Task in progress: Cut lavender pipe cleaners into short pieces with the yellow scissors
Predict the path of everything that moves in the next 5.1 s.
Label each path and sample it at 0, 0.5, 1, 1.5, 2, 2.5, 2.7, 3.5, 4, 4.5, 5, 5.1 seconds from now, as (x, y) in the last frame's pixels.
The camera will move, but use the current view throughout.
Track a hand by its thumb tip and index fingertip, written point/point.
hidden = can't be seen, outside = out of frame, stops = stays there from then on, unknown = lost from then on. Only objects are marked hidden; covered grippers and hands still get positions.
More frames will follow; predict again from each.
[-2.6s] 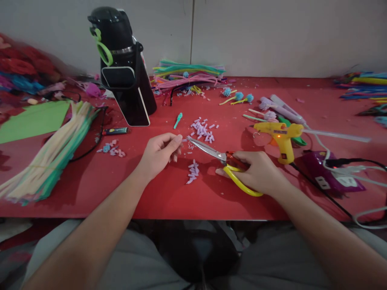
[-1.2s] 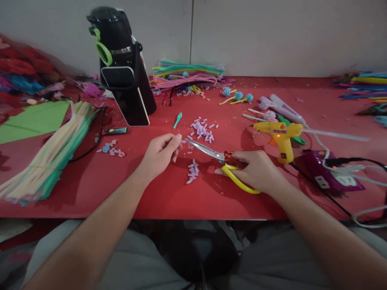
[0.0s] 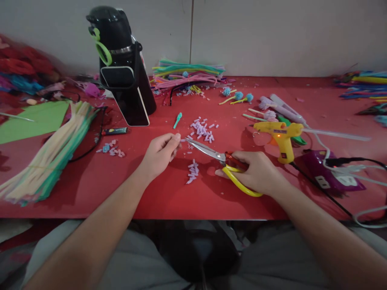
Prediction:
yellow-handled scissors: (224, 160) (224, 158) (223, 159) (224, 159) (226, 155) (242, 157) (253, 153) (251, 150) (243, 157) (235, 159) (228, 159) (227, 160)
short lavender pipe cleaner piece: (183, 140) (184, 141) (184, 141) (184, 139) (182, 140) (194, 165) hidden hidden hidden hidden hidden hidden
left hand: (141, 129)/(138, 145) (142, 129)/(139, 145) (142, 130)/(138, 145) (143, 130)/(137, 145) (144, 135)/(139, 147) (149, 159)/(147, 164) (144, 139)/(144, 142) (144, 126)/(144, 130) (135, 135)/(134, 132) (138, 130)/(137, 144) (142, 133)/(142, 142) (144, 134)/(144, 143)
right hand: (178, 168)/(205, 164) (179, 165)/(207, 162) (178, 167)/(207, 164) (178, 168)/(206, 164) (179, 164)/(207, 162) (188, 159)/(208, 160) (191, 154)/(212, 155) (193, 154)/(209, 153) (185, 164)/(208, 163) (181, 163)/(203, 163) (174, 168)/(198, 167) (173, 168)/(197, 167)

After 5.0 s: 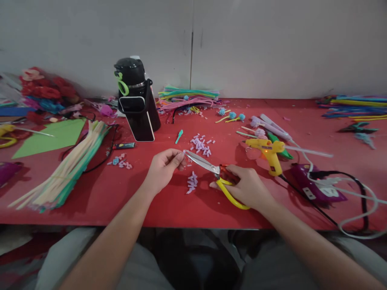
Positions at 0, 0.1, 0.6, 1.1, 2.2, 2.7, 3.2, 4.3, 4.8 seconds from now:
short lavender pipe cleaner piece: (184, 152) (185, 153) (185, 154) (189, 150) (188, 148) (188, 150) (189, 149) (183, 160) (184, 159)
right hand: (173, 179)/(194, 179) (172, 179)/(194, 179) (171, 176)/(191, 177) (173, 171)/(191, 176) (173, 175)/(199, 177) (173, 174)/(197, 177) (177, 170)/(195, 175) (181, 178)/(202, 175) (179, 179)/(200, 177)

